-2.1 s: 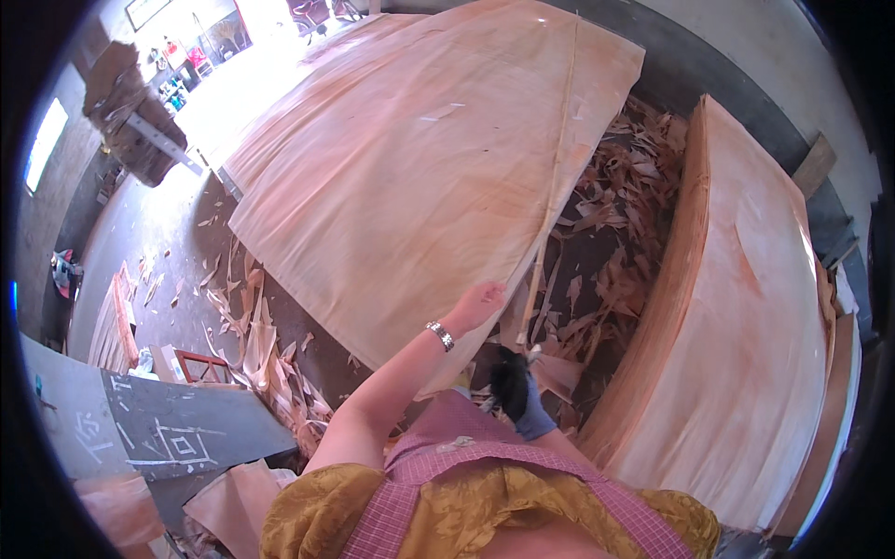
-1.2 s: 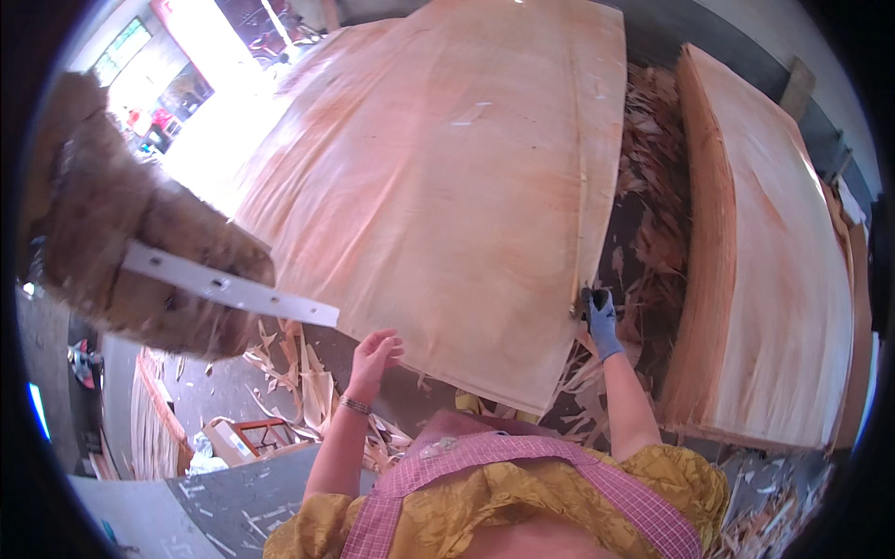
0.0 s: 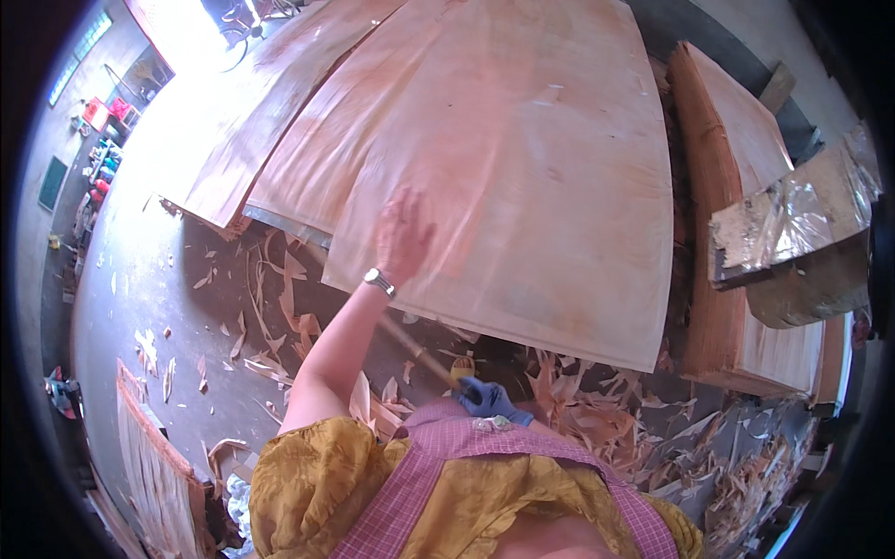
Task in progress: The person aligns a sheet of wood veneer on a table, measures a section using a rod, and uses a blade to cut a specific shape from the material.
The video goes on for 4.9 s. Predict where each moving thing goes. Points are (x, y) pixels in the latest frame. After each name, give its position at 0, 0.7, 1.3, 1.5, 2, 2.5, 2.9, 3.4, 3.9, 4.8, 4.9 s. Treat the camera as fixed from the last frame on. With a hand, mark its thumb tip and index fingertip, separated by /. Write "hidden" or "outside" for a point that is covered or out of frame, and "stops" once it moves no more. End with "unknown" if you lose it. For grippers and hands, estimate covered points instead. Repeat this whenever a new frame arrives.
large wood veneer sheet with a torn flap: (510, 168) (551, 187) (528, 151) (528, 149) (614, 212) (591, 166) (612, 174) (762, 266) (819, 291) (810, 274) (810, 275)
long thin bamboo rod: (380, 319) (380, 318) (552, 400) hidden hidden hidden hidden hidden hidden hidden hidden
small metal cutting blade: hidden hidden hidden hidden hidden hidden (650, 352) (777, 389) (830, 370) (829, 353) (827, 356)
left hand: (423, 227)/(407, 195) (408, 174)/(395, 182) (348, 232)/(349, 238) (350, 249)/(351, 253) (393, 249)/(388, 251) (358, 271)/(357, 275) (393, 263)/(386, 267) (625, 288)/(620, 289) (758, 267)/(754, 267) (749, 335)/(747, 339) (749, 336)/(748, 338)
right hand: (461, 396)/(463, 386) (478, 433)/(488, 418) (532, 413)/(551, 405) (547, 373)/(566, 365) (606, 377)/(620, 365) (577, 349)/(594, 333) (643, 347)/(636, 346) (782, 369)/(777, 376) (835, 354)/(831, 361) (831, 340)/(829, 345) (830, 342)/(828, 348)

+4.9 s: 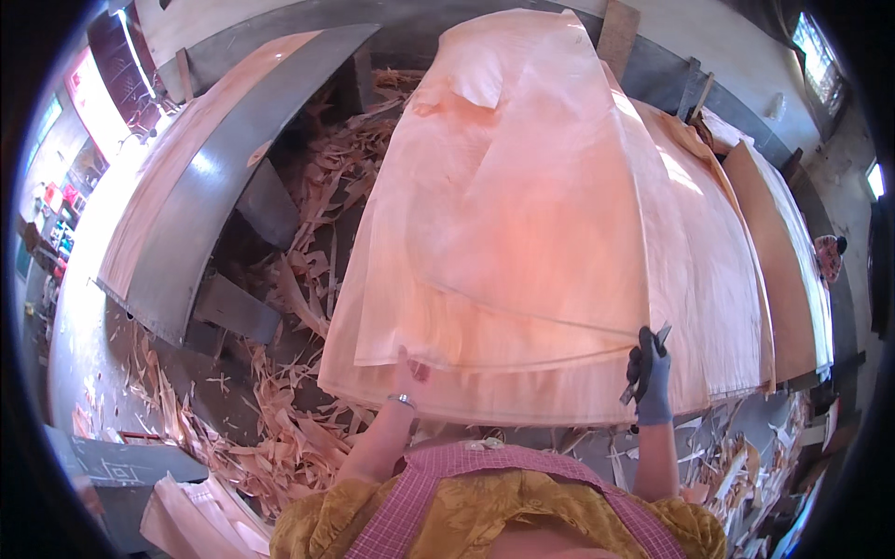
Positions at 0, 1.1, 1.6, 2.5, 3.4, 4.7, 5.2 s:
large wood veneer sheet with a torn flap: (510, 212) (501, 226) (504, 237) (495, 294) (507, 317) (530, 244) (532, 241)
long thin bamboo rod: hidden hidden hidden hidden hidden (559, 435) (576, 424)
small metal cutting blade: (646, 363) (605, 388) (605, 395) hidden hidden hidden hidden
left hand: (398, 348)/(411, 353) (366, 363)/(373, 362) (367, 372)/(373, 370) (347, 384)/(347, 389) (340, 385)/(342, 388) (435, 408)/(433, 383) (435, 409)/(431, 383)
right hand: (645, 330)/(643, 344) (596, 382)/(595, 392) (596, 388)/(595, 394) (570, 405)/(576, 407) (565, 406)/(566, 407) (548, 441)/(555, 445) (570, 427)/(571, 433)

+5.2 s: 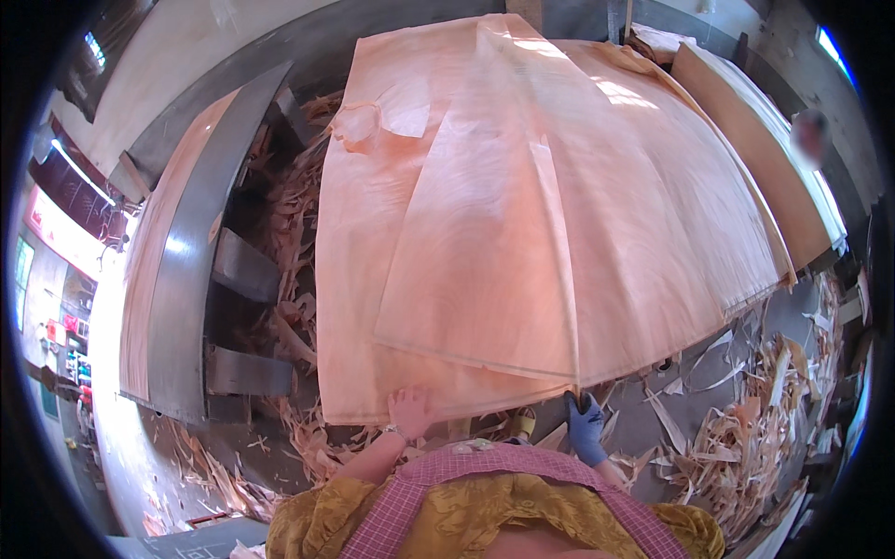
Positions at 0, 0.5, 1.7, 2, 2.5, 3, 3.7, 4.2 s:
large wood veneer sheet with a torn flap: (489, 217) (513, 224) (487, 220) stops
long thin bamboo rod: (578, 391) (648, 378) (463, 275) (372, 323) (433, 280) (546, 251) (458, 211) (614, 195)
left hand: (436, 411)/(425, 388) (431, 411)/(420, 391) (403, 478)/(393, 462) (385, 515)/(378, 509) (393, 524)/(385, 519) (392, 475)/(386, 468) (467, 360)/(462, 350) (563, 200)/(552, 183)
right hand: (571, 397)/(575, 401) (644, 396)/(649, 402) (549, 430)/(561, 428) (506, 455)/(518, 451) (509, 425)/(519, 431) (569, 421)/(575, 423) (560, 358)/(569, 361) (657, 331)/(663, 336)

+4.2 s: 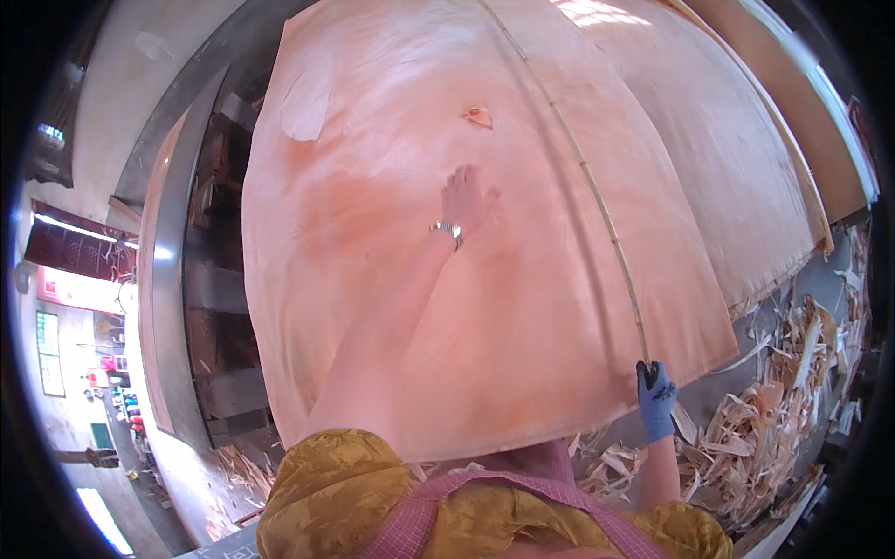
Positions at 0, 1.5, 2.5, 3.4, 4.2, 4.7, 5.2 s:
long thin bamboo rod: (583, 165) (586, 177) (338, 312) (143, 394) (151, 417) (147, 400) (138, 389)
large wood veneer sheet with a hole: (150, 252) (150, 252) (150, 252) (150, 252) (150, 252) (167, 384) (160, 379)
small metal cutting blade: hidden hidden (470, 451) (197, 437) (184, 423) (183, 425) (171, 420)
small veneer scrap: (478, 117) (448, 125) hidden hidden hidden hidden hidden
left hand: (495, 194)/(476, 169) (445, 114)/(437, 117) (314, 524)/(316, 524) (274, 544)/(277, 549) (166, 448)/(171, 451) (159, 433)/(163, 435) (152, 426)/(156, 429)
right hand: (640, 368)/(649, 372) (641, 364)/(649, 371) (437, 430)/(448, 435) (184, 426)/(190, 430) (183, 424)/(188, 425) (183, 425)/(186, 424) (171, 421)/(172, 421)

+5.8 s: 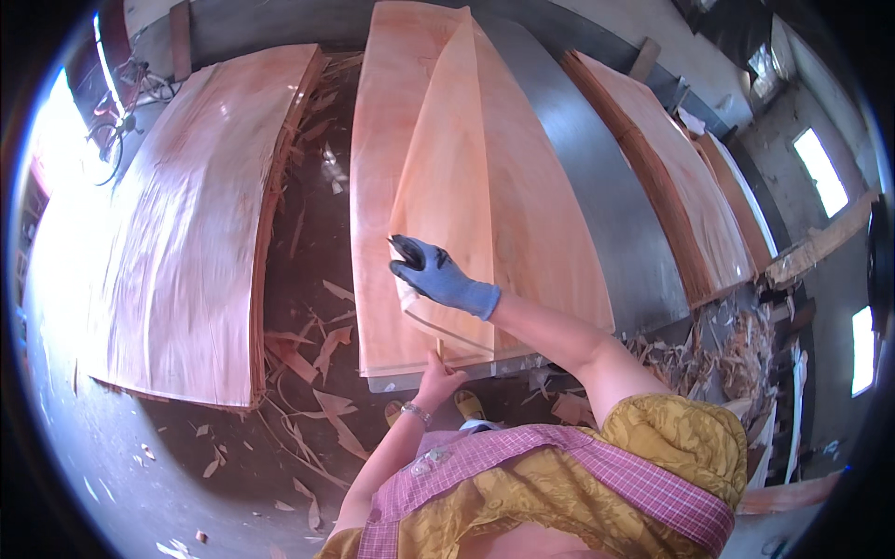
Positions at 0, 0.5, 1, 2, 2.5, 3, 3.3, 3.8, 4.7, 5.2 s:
long thin bamboo rod: (441, 348) (499, 328) (588, 294) (650, 314) (661, 318) (645, 319) (653, 314) (667, 315) (681, 239) (670, 248)
large wood veneer sheet with a hole: (454, 203) (400, 225) (429, 199) (630, 211) (618, 204) (640, 210) (659, 214) (657, 220) (667, 234) (623, 220)
small metal cutting blade: (401, 247) (506, 315) (584, 240) hidden hidden hidden hidden hidden hidden hidden
left hand: (462, 369)/(444, 356) (464, 352)/(466, 358) (482, 371)/(505, 354) (430, 359)/(430, 357) (452, 340)/(454, 343) (502, 334)/(501, 339) (504, 323)/(504, 330) (500, 325)/(498, 328) (474, 322)/(475, 329) (465, 324)/(467, 331)
right hand: (398, 266)/(400, 242) (481, 316)/(481, 313) (569, 256)/(561, 260) (651, 301)/(653, 296) (664, 326)/(666, 327) (646, 330)/(647, 331) (660, 331)/(655, 334) (672, 330)/(674, 333) (701, 321)/(703, 324) (681, 309)/(682, 316)

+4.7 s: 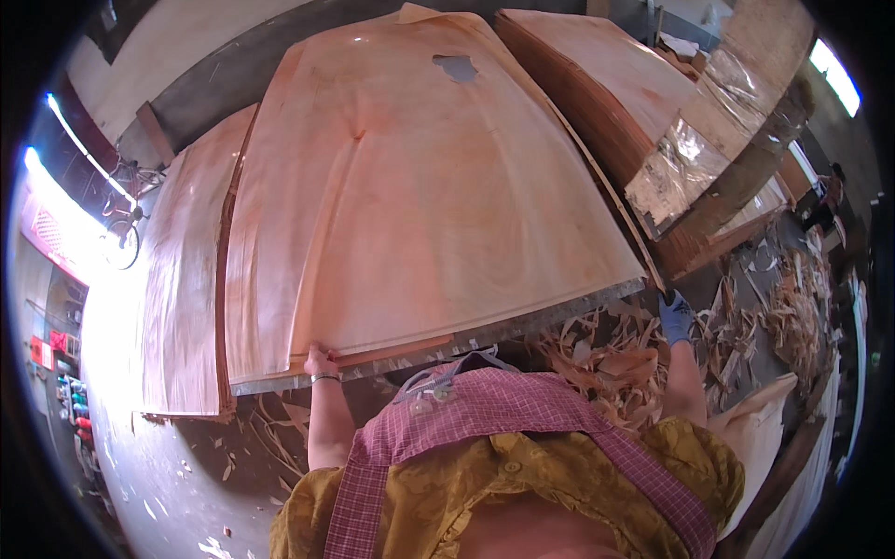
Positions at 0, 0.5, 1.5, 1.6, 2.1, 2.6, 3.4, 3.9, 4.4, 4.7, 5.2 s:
long thin bamboo rod: (601, 179) (575, 198) (543, 187) (543, 185) (522, 141) (542, 101) (590, 150) (734, 151) hidden hidden hidden
large wood veneer sheet with a hole: (441, 196) (439, 191) (433, 187) (432, 186) (415, 183) (425, 194) stops
small metal cutting blade: hidden hidden hidden hidden hidden hidden hidden hidden hidden (646, 469) (632, 316)
left hand: (312, 339)/(317, 344) (306, 341)/(311, 347) (323, 342)/(328, 346) (323, 343)/(328, 347) (325, 350)/(332, 354) (326, 392)/(332, 393) (457, 312)/(461, 314) (563, 295)/(565, 298) (596, 270)/(594, 273) (603, 221)/(592, 208) (587, 208)/(573, 190)
right hand: (662, 294)/(670, 297) (613, 284)/(623, 292) (575, 276)/(587, 283) (576, 270)/(588, 278) (565, 201)/(578, 202) (568, 161)/(576, 174) (632, 303)/(632, 314) (766, 228)/(768, 227) (627, 457)/(626, 462) (640, 468)/(638, 473) (636, 318)/(633, 320)

